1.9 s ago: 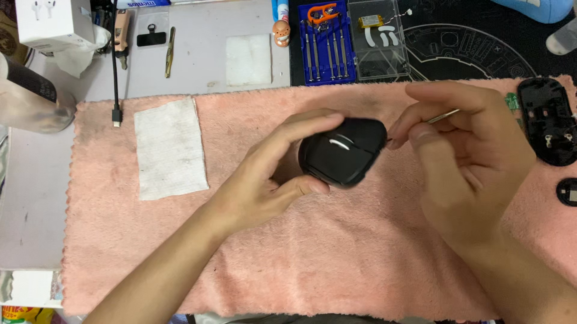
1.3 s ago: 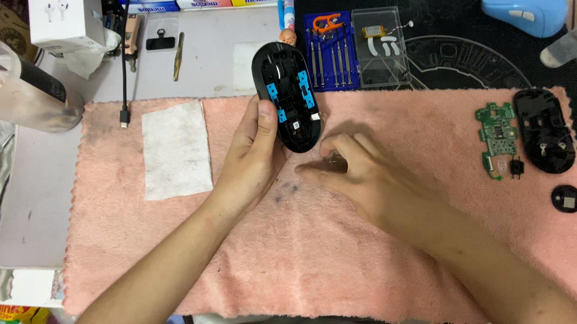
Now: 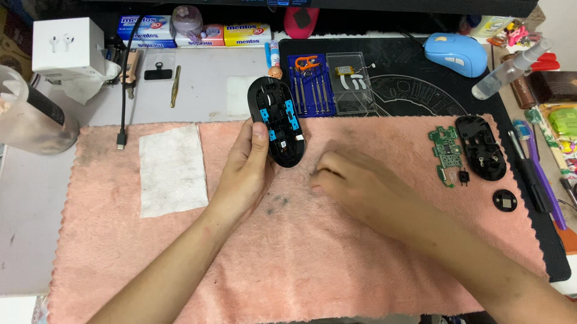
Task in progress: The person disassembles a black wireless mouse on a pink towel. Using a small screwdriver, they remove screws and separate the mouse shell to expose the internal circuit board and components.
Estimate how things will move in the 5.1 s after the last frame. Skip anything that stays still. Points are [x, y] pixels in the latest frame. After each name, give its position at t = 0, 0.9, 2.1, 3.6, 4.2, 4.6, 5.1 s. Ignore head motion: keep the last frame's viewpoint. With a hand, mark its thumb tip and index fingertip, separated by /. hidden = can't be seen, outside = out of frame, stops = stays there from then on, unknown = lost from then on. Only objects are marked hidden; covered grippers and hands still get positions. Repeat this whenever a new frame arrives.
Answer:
black mouse top shell with blue inserts: [276, 121] [277, 121] [299, 152] [306, 159] [301, 160] stops
small silver precision screwdriver: hidden hidden [364, 123] [348, 155] [343, 157] stops
left hand: [260, 125]/[279, 119] [261, 124]/[274, 109] [276, 134]/[321, 138] [283, 142]/[311, 133] [270, 133]/[311, 130] stops
right hand: [320, 188]/[321, 185] [354, 155]/[351, 155] [360, 131]/[358, 124] [342, 153]/[350, 148] [336, 156]/[347, 151] stops

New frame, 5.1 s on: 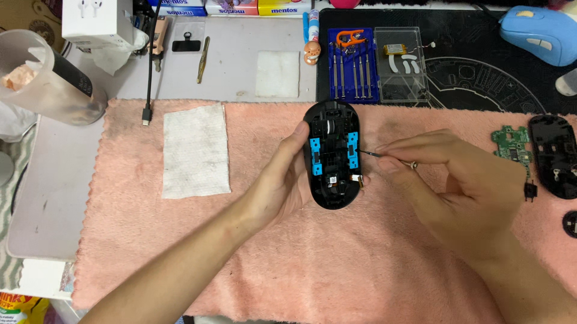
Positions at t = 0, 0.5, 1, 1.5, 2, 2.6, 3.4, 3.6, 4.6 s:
black mouse top shell with blue inserts: [333, 155] [329, 159] [328, 161] [331, 157] [333, 158] [337, 160] [340, 163] [341, 163] [346, 165]
small silver precision screwdriver: [388, 158] [384, 158] [382, 161] [376, 151] [377, 153] [389, 156] [375, 164] [364, 165] [363, 177]
left hand: [305, 126]/[349, 122] [309, 144]/[345, 161] [307, 139]/[360, 171] [304, 131]/[356, 170] [310, 139]/[358, 172] [316, 142]/[357, 170] [323, 138]/[361, 146] [323, 138]/[360, 141] [340, 165]/[349, 131]
right hand: [379, 157]/[394, 149] [378, 155]/[380, 153] [379, 163]/[376, 156] [383, 153]/[372, 144] [377, 156]/[386, 152] [375, 160]/[375, 138] [379, 169]/[362, 157] [373, 166]/[359, 162] [374, 174]/[395, 196]

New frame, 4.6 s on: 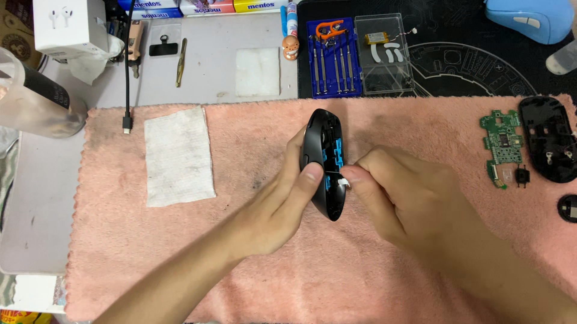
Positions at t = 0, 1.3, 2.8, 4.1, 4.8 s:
black mouse top shell with blue inserts: [324, 163] [329, 169] [335, 158] [289, 131] [286, 130]
small silver precision screwdriver: [343, 175] [356, 177] [404, 154] hidden hidden
left hand: [316, 164]/[327, 128] [325, 175]/[315, 114] [338, 181]/[321, 110] [261, 120]/[304, 119] [323, 157]/[304, 112]
right hand: [353, 171]/[376, 193] [373, 165]/[373, 177] [385, 162]/[384, 162] [345, 179]/[342, 176] [381, 178]/[371, 184]

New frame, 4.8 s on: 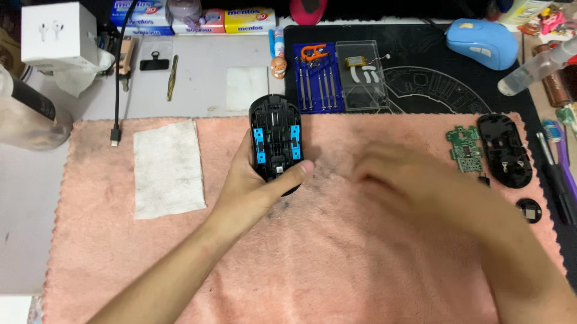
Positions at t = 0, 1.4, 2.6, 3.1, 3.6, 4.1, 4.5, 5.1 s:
black mouse top shell with blue inserts: [276, 142] [296, 160] [309, 168] [313, 167] [313, 167] [315, 164] [315, 162] [320, 161]
small silver precision screwdriver: hidden [386, 176] [369, 167] [344, 168] [342, 169] [347, 163] stops
left hand: [310, 167]/[292, 126] [261, 138]/[313, 128] [286, 152]/[309, 151] [293, 151]/[315, 144] [293, 149]/[319, 142] [296, 150]/[327, 155] [297, 149]/[329, 155] [301, 151]/[330, 155]
right hand: [362, 186]/[353, 193] [389, 183]/[387, 180] [362, 164]/[366, 155] [334, 168]/[336, 164] [334, 171]/[334, 165] [337, 158]/[349, 167] [344, 165]/[342, 165] [343, 165]/[333, 152]

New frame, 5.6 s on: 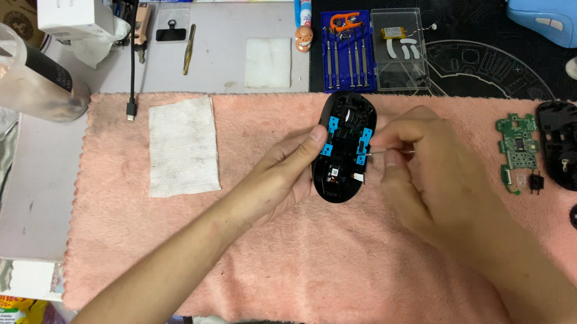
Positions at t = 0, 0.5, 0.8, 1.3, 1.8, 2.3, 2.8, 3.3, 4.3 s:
black mouse top shell with blue inserts: [343, 147] [333, 136] [317, 126] [339, 140] stops
small silver precision screwdriver: [393, 152] [394, 173] [379, 175] [413, 133] [374, 159] [370, 161] [364, 164] [367, 163] [366, 157]
left hand: [322, 134]/[359, 135] [307, 116]/[352, 118] [287, 107]/[344, 112] [313, 125]/[358, 124] [314, 130]/[357, 135] [313, 130]/[355, 134] stops
right hand: [388, 160]/[380, 146] [394, 162]/[392, 162] [379, 178]/[371, 177] [438, 122]/[419, 117] [374, 158]/[377, 148] [370, 158]/[372, 154] [370, 157]/[359, 154] [397, 159]/[354, 156] [356, 158]/[361, 140]

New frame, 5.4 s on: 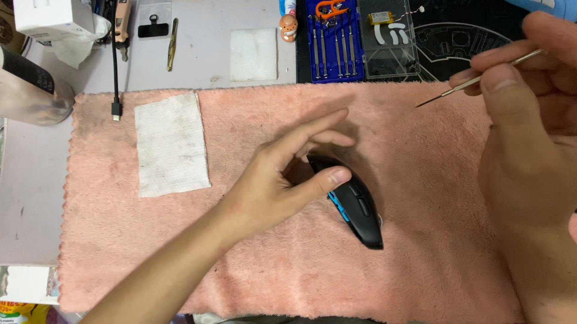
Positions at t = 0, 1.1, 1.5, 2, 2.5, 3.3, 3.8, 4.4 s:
black mouse top shell with blue inserts: [352, 200] [369, 156] [304, 134] [325, 135] [335, 145] [342, 143] stops
small silver precision screwdriver: [479, 79] [472, 72] [428, 112] [357, 148] [349, 152] [354, 143] [350, 147] [358, 142]
left hand: [343, 177]/[344, 112] [320, 156]/[336, 131] [331, 191]/[338, 144] [337, 196]/[342, 129] [342, 201]/[352, 137] [319, 141]/[348, 121] [320, 140]/[348, 130] [320, 142]/[352, 130]
right hand: [497, 72]/[532, 20] [495, 55]/[533, 10] [448, 99]/[466, 101] [355, 145]/[364, 136] [344, 143]/[353, 142] [349, 134]/[358, 130] [361, 137]/[350, 133] [358, 133]/[380, 89]

